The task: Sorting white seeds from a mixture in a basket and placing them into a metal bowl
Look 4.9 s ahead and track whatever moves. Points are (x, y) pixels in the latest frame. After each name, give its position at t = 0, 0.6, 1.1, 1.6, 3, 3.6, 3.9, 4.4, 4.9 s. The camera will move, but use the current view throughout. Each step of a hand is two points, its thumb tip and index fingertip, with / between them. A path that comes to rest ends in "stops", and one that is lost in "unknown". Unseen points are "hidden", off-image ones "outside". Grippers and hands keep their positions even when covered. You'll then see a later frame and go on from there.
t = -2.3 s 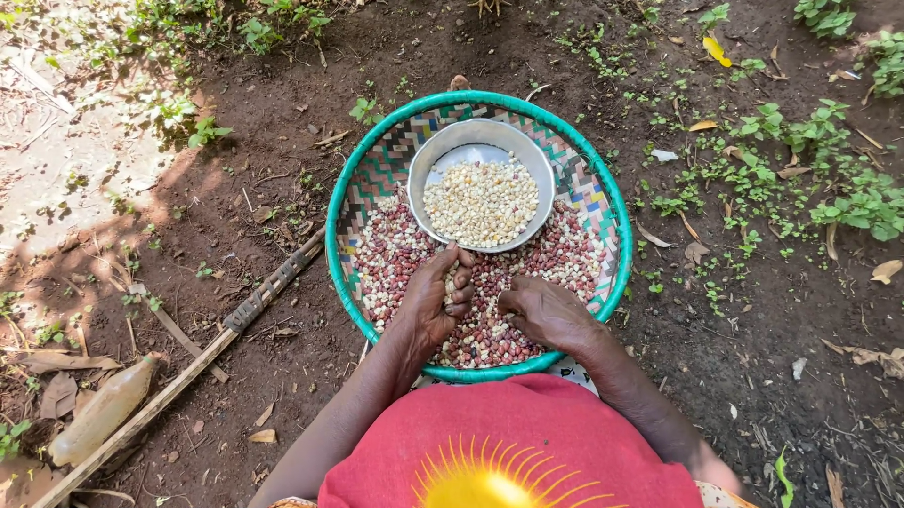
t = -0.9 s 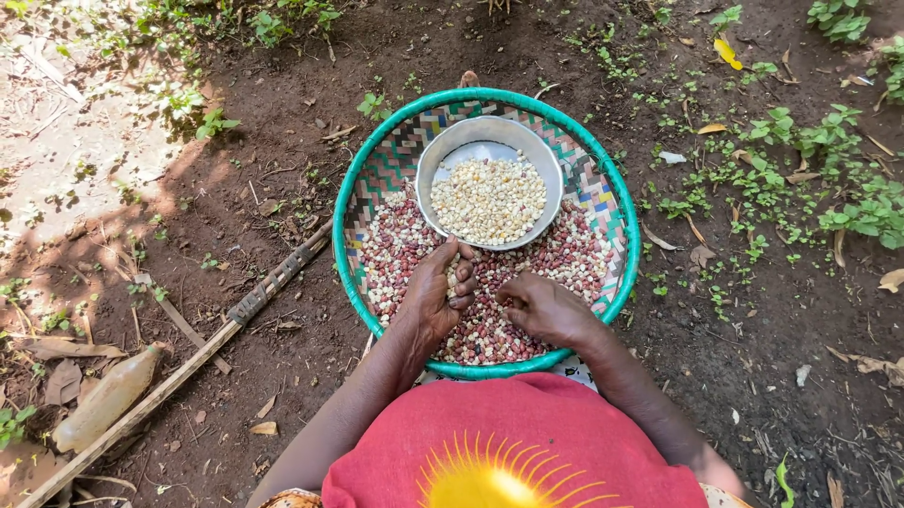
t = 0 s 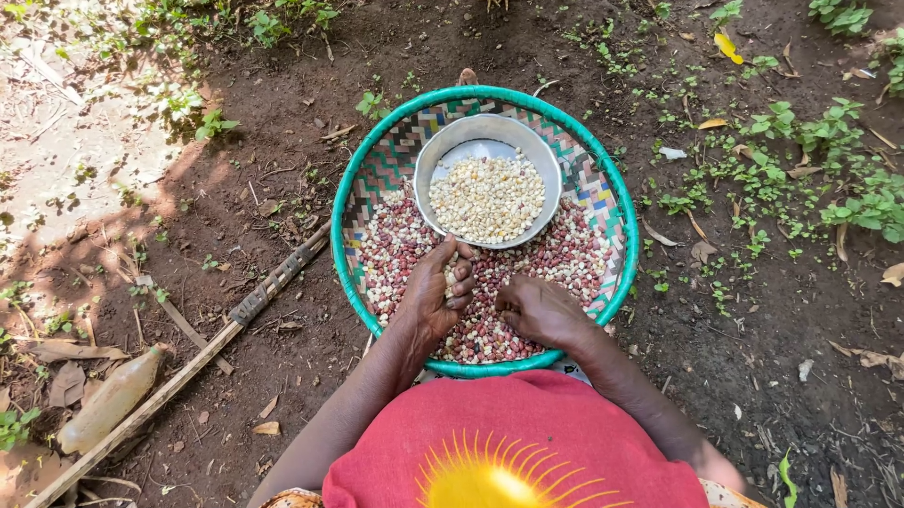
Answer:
right hand: (503, 315)/(498, 305) (509, 308)/(511, 306) (521, 277)/(518, 283) (503, 306)/(500, 300) (511, 262)/(508, 283) (495, 328)/(498, 321) (517, 279)/(512, 277) (501, 328)/(506, 328) (496, 325)/(500, 317)

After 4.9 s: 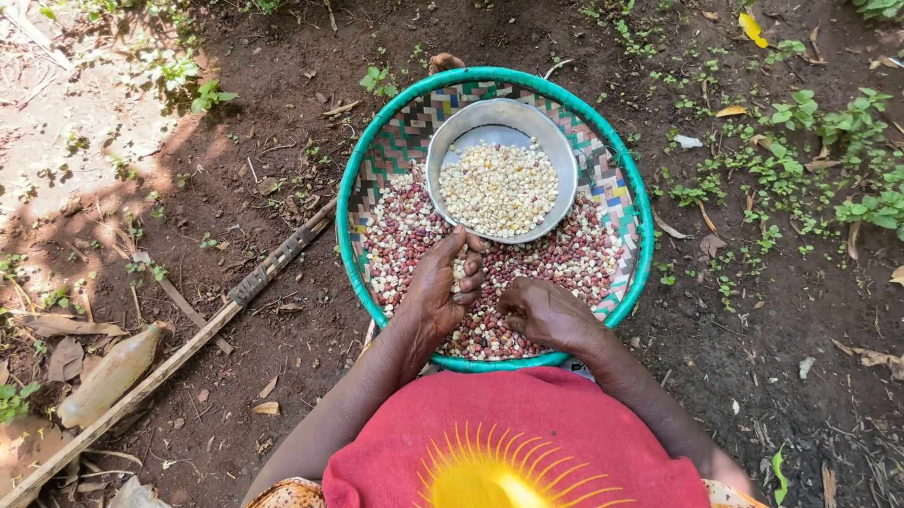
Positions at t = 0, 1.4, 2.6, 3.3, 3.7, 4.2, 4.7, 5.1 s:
handful of white seeds: (459, 270) (493, 290) hidden hidden hidden hidden hidden hidden
left hand: (462, 226)/(480, 244) (492, 234)/(519, 270) (502, 187)/(506, 181) (494, 343)/(506, 306) (529, 310)/(541, 293) (526, 290)/(532, 283) (535, 291)/(537, 286) (538, 275)/(541, 277)
right hand: (503, 322)/(507, 314) (534, 269)/(506, 255) (545, 280)/(534, 269) (535, 325)/(505, 299) (586, 266)/(557, 245) (557, 282)/(548, 270) (556, 281)/(554, 278) (589, 255)/(590, 252)

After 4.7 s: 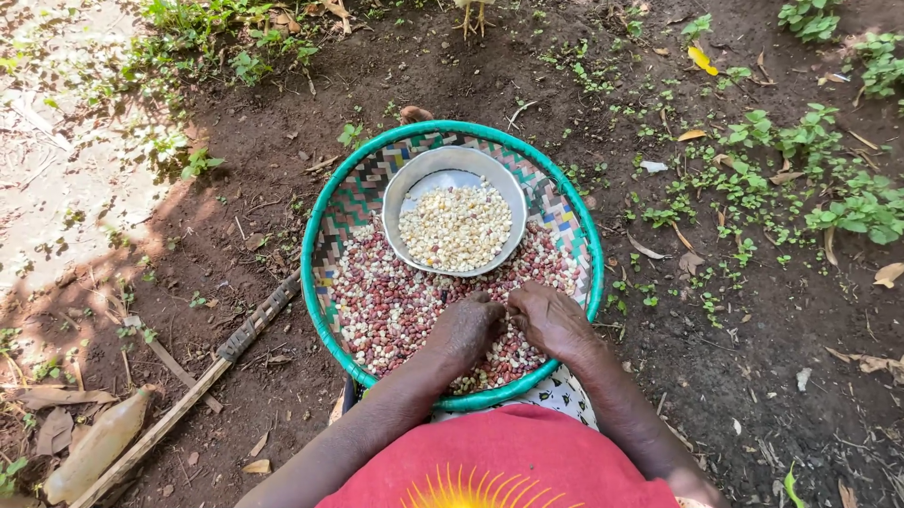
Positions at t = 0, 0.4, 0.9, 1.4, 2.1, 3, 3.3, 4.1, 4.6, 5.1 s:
left hand: (497, 327)/(499, 322) (494, 311)/(499, 313) (465, 306)/(479, 308) (482, 329)/(483, 325) (468, 309)/(468, 314) (467, 307)/(469, 313) (455, 308)/(457, 312) (456, 326)/(458, 322) (452, 324)/(450, 325) (460, 318)/(459, 312)
right hand: (515, 316)/(514, 312) (535, 289)/(536, 286) (500, 325)/(496, 323) (500, 326)/(506, 327) (490, 337)/(493, 335) (482, 351)/(480, 347) (485, 356)/(490, 350) (463, 332)/(468, 327) (483, 302)/(482, 306) (473, 317)/(473, 305)

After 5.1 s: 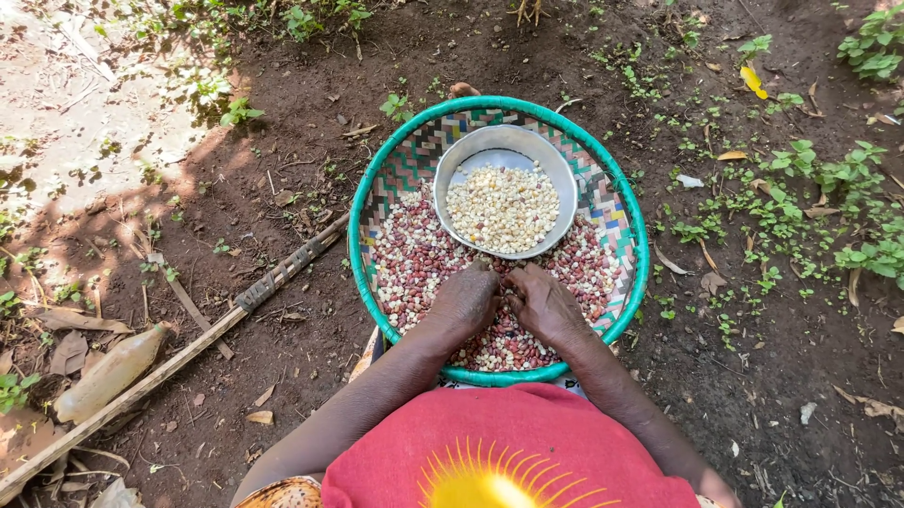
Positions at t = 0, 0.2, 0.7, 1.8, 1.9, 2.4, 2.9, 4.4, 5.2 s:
left hand: (495, 298)/(494, 292) (495, 300)/(494, 297) (478, 259)/(489, 265) (492, 294)/(488, 289) (489, 294)/(486, 289) (482, 227)/(516, 270) (443, 236)/(456, 235) stops
right hand: (509, 299)/(510, 287) (508, 298)/(508, 286) (511, 289)/(513, 290) (500, 296)/(498, 289) (500, 297)/(500, 291) (514, 254)/(485, 252) (475, 231)/(476, 226) (534, 199)/(530, 189) (513, 204)/(517, 202)

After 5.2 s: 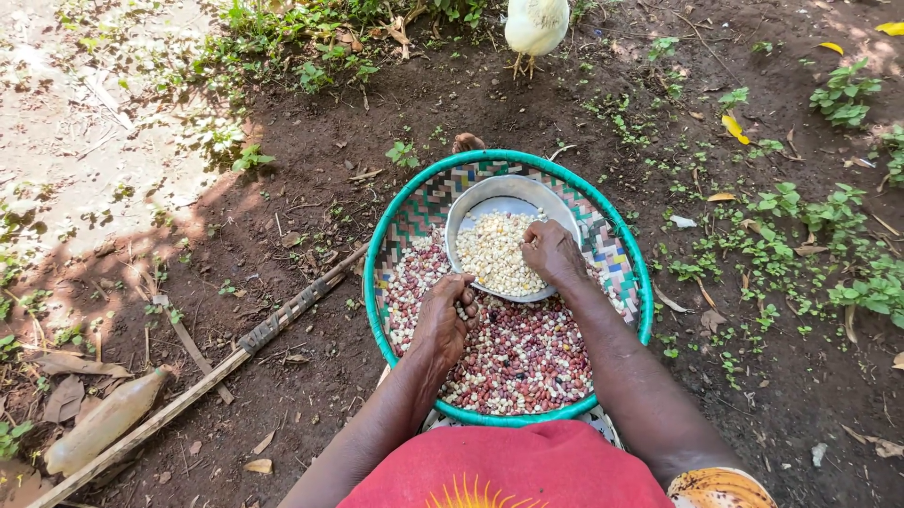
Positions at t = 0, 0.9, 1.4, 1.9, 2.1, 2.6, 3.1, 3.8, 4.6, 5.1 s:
right hand: (524, 247)/(527, 245) (512, 229)/(513, 224) (523, 225)/(522, 217) (506, 222)/(506, 219) (508, 222)/(508, 222) (535, 193)/(533, 194) (507, 221)/(507, 221) (551, 215)/(550, 205) (551, 249)/(549, 255) (545, 283)/(538, 282)

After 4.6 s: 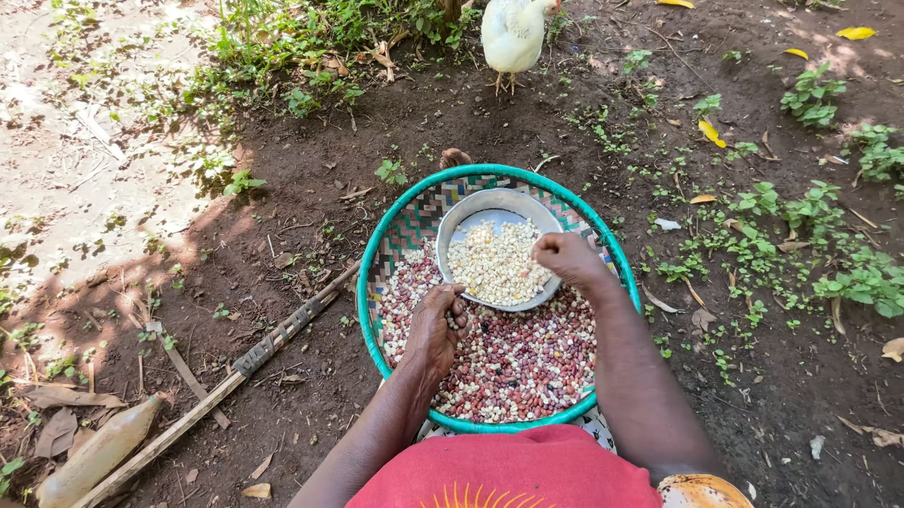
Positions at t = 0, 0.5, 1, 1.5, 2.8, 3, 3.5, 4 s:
left hand: (449, 289)/(461, 288) (453, 290)/(464, 288) (451, 288)/(461, 286) (498, 341)/(498, 338) (509, 364)/(509, 358) (508, 361)/(506, 357) (493, 325)/(497, 326) (520, 348)/(518, 348)
right hand: (534, 255)/(533, 260) (531, 288)/(524, 287) (520, 288)/(518, 287) (555, 331)/(545, 317) (538, 347)/(529, 337) (525, 350)/(520, 343) (551, 319)/(548, 308) (547, 330)/(541, 327)

